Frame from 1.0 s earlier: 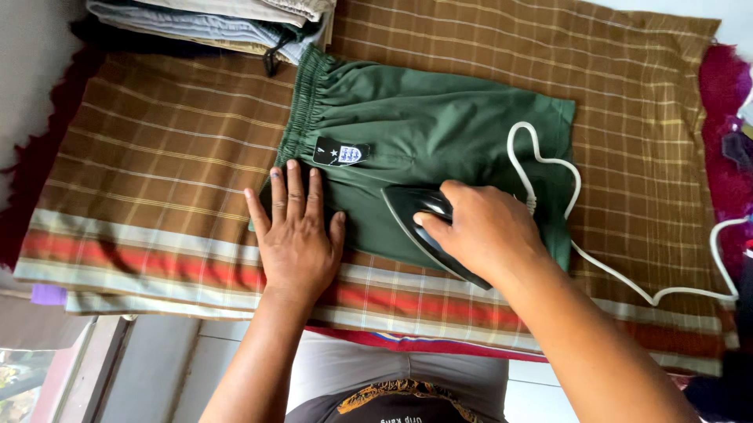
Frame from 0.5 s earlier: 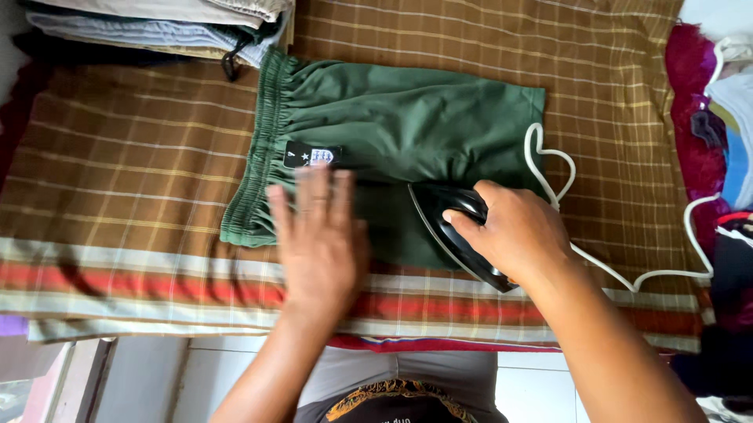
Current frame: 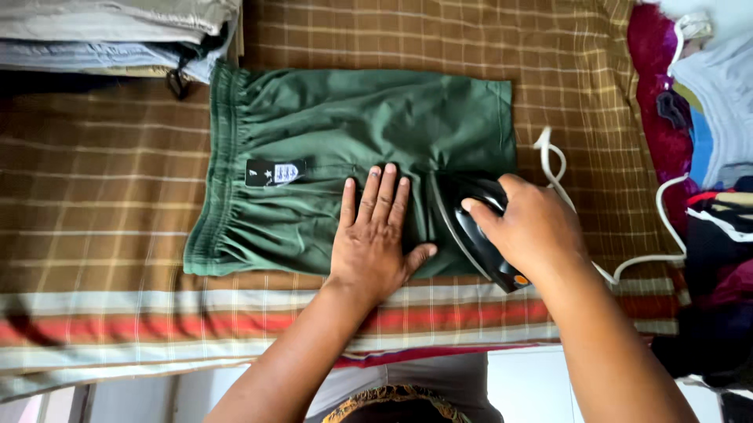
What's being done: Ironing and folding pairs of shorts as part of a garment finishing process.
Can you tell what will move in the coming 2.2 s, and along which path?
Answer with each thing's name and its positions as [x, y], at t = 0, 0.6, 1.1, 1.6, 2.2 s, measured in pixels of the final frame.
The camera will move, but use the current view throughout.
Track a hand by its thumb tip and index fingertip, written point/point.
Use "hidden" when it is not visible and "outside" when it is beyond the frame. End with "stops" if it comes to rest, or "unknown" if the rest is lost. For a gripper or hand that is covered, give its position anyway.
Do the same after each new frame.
black electric iron with white cord: [480, 228] [506, 178] [498, 138] [495, 123] [502, 164]
left hand: [440, 252]/[405, 181] [441, 253]/[413, 179] [492, 272]/[484, 204] [492, 274]/[483, 206] [414, 124]/[428, 110]
right hand: [466, 205]/[498, 209] [493, 149]/[523, 155] [489, 102]/[519, 99] [490, 76]/[519, 80] [483, 128]/[500, 143]

